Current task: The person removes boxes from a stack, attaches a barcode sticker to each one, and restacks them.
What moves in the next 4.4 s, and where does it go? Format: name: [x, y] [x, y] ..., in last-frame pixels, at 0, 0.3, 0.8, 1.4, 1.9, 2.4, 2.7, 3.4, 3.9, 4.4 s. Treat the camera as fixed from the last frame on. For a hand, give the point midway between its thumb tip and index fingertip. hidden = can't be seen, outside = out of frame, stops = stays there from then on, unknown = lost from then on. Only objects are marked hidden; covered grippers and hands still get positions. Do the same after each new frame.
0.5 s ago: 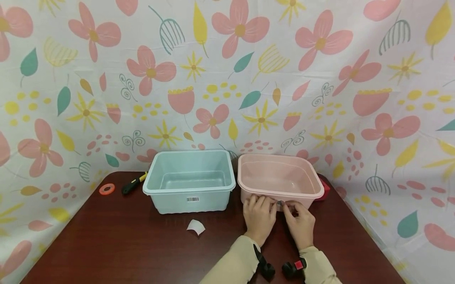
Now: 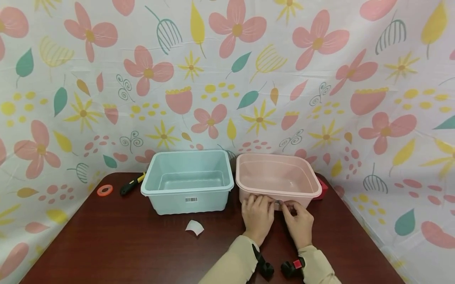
left hand: [280, 200] [279, 200] [277, 201] [277, 203] [281, 209] [275, 216] [271, 219] [247, 221] [235, 204] [160, 170]
right hand: [291, 204] [291, 204] [291, 205] [289, 208] [288, 207] [284, 209] [282, 211] [279, 211] [277, 212] [286, 178]

